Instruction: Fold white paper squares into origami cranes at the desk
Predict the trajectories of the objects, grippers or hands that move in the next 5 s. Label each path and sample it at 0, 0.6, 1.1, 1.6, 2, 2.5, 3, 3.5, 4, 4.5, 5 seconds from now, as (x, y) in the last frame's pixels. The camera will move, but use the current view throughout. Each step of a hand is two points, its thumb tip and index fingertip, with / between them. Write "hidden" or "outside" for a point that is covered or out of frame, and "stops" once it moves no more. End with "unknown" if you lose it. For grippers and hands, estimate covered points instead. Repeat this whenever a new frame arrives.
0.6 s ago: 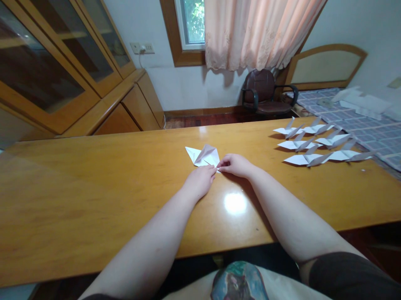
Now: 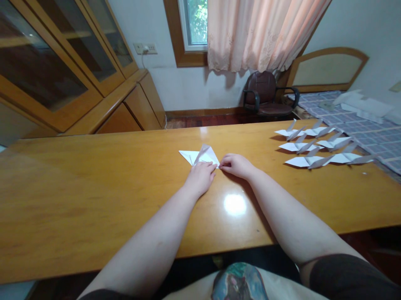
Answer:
left hand: (214, 173)/(217, 166) (214, 173)/(218, 169) (211, 166)/(214, 165) (210, 165)/(212, 167) (210, 164)/(211, 167) (214, 167)/(215, 166) stops

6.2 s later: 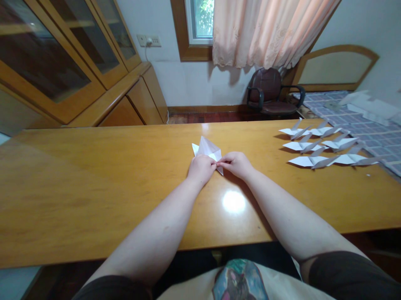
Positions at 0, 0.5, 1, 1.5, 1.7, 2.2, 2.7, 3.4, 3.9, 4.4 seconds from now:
left hand: (217, 164)/(217, 165) (218, 163)/(218, 164) (218, 162)/(220, 163) (217, 162)/(218, 163) (217, 162)/(218, 163) (217, 162)/(218, 162) (217, 161)/(218, 161) (216, 163)/(218, 163) (214, 171)/(215, 173) (215, 174)/(214, 175)
right hand: (217, 164)/(216, 165) (219, 163)/(217, 164) (220, 162)/(219, 162) (218, 163)/(219, 162) (220, 162)/(219, 161) (219, 162)/(221, 160) (218, 163)/(221, 161) (221, 162)/(218, 164) (221, 173)/(220, 174) (221, 170)/(221, 173)

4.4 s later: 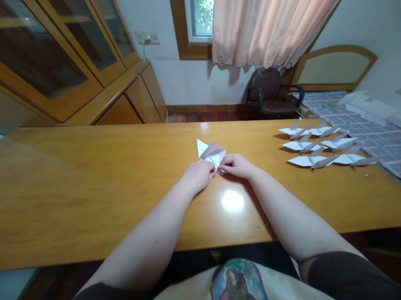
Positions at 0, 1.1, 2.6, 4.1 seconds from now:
partly folded white paper crane: (211, 155) (212, 154) (200, 153) (200, 151)
left hand: (214, 174)/(213, 175) (216, 174)/(220, 169) (215, 164)/(215, 164) (212, 160)/(213, 162)
right hand: (220, 170)/(220, 173) (220, 169)/(217, 167) (219, 163)/(216, 163) (218, 160)/(217, 161)

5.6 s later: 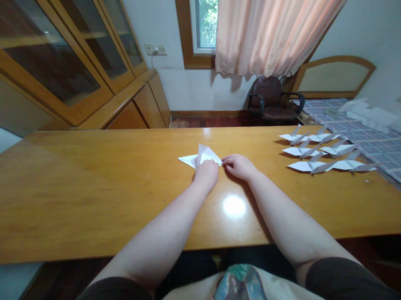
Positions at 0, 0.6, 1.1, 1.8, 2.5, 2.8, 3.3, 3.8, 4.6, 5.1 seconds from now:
partly folded white paper crane: (204, 157) (204, 160) (205, 160) (204, 159) (210, 155) (211, 155) (210, 154) (213, 154) (214, 158) (216, 163)
left hand: (215, 168)/(216, 169) (218, 171)/(219, 167) (217, 172)/(218, 169) (219, 175)/(217, 165) (220, 176)/(222, 166) (220, 177)/(222, 166) (220, 177)/(221, 168) (211, 164)/(207, 159) (212, 166)/(209, 160) (212, 163)/(208, 169)
right hand: (227, 166)/(221, 166) (221, 162)/(221, 163) (229, 162)/(224, 160) (228, 165)/(222, 167) (228, 165)/(224, 167) (227, 165)/(224, 167) (219, 164)/(218, 164) (217, 166)/(216, 163) (215, 169)/(214, 164) (220, 166)/(221, 164)

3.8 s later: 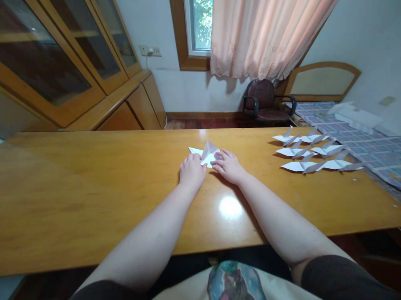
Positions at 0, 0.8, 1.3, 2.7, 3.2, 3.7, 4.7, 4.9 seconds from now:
partly folded white paper crane: (207, 156) (209, 159) (211, 164) (208, 170) (207, 170) (208, 170) (216, 179) (215, 181)
left hand: (206, 166)/(202, 161) (207, 168)/(204, 162) (207, 165)/(203, 171) (202, 152)/(202, 153) (203, 153)/(201, 154) (202, 151)/(204, 149) (214, 160)/(216, 163) (215, 162)/(217, 163)
right hand: (212, 167)/(211, 165) (210, 171)/(209, 166) (215, 167)/(216, 165) (212, 182)/(213, 180) (212, 182)/(213, 180) (212, 183)/(213, 180) (215, 164)/(216, 168) (215, 166)/(217, 170)

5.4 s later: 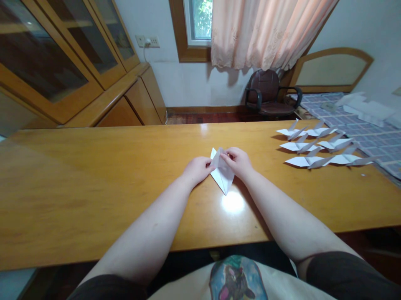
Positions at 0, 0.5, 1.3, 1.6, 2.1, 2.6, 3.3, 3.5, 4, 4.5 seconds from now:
partly folded white paper crane: (222, 171) (217, 166) (216, 167) (213, 167) (212, 166) (213, 167) (213, 167) (213, 167) (213, 167) (213, 160)
left hand: (215, 167)/(214, 170) (215, 166)/(212, 166) (213, 164)/(207, 163) (211, 164)/(208, 163) (211, 163)/(210, 164) (215, 166)/(211, 165) (217, 178)/(213, 163) (217, 178)/(213, 164) (216, 177)/(208, 163) (214, 170)/(210, 167)
right hand: (221, 155)/(223, 159) (220, 160)/(222, 162) (220, 163)/(222, 165) (215, 164)/(219, 169) (217, 169)/(216, 166) (216, 169)/(214, 168) (223, 180)/(218, 168) (223, 181)/(219, 170) (221, 181)/(220, 171) (218, 175)/(213, 169)

